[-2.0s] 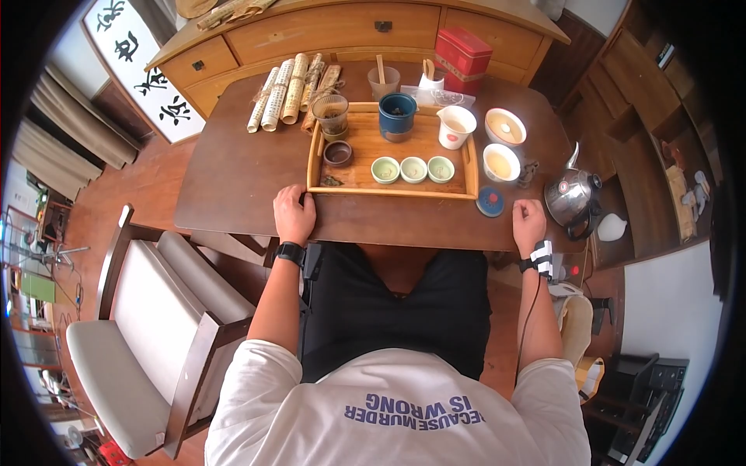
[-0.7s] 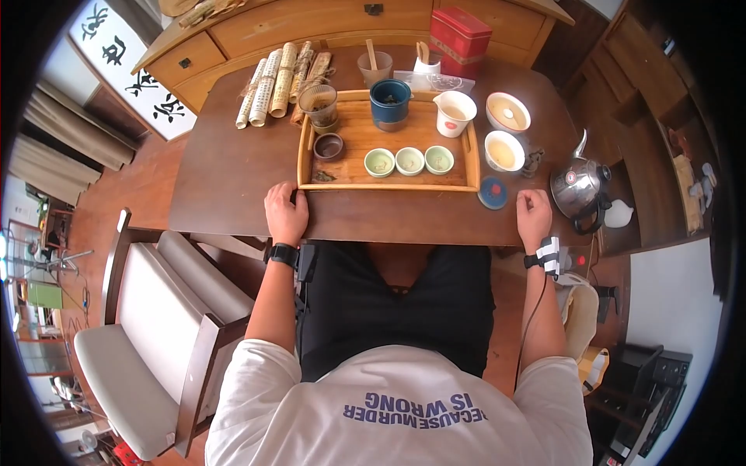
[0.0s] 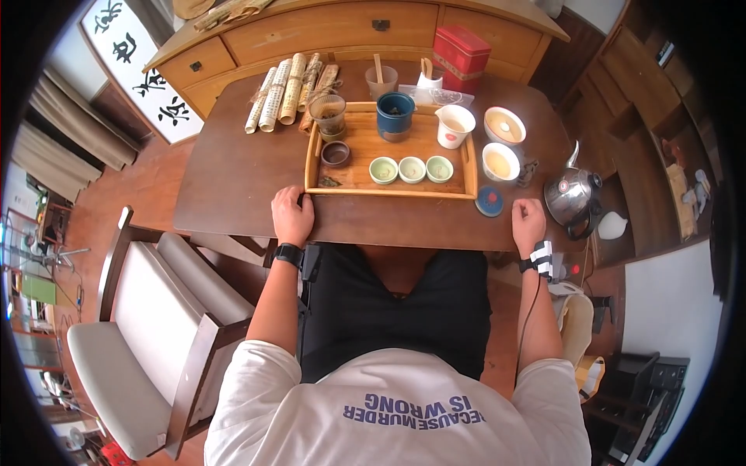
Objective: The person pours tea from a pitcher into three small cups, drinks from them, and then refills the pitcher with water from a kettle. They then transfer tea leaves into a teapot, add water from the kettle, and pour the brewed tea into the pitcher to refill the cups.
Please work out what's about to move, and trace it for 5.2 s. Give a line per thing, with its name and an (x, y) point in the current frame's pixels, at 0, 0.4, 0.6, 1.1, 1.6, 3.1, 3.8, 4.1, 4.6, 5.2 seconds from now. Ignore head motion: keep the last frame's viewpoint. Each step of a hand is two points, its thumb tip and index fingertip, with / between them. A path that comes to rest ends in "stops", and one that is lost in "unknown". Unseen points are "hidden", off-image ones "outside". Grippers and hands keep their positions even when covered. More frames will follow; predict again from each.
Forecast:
left hand: (305, 195)/(303, 192) (304, 195)/(303, 192) (304, 195)/(303, 192) (305, 194)/(302, 191) (303, 196)/(301, 192) (304, 195)/(302, 191) (306, 202)/(304, 194) (307, 206)/(307, 196) (310, 228)/(310, 213) (314, 245)/(311, 224)

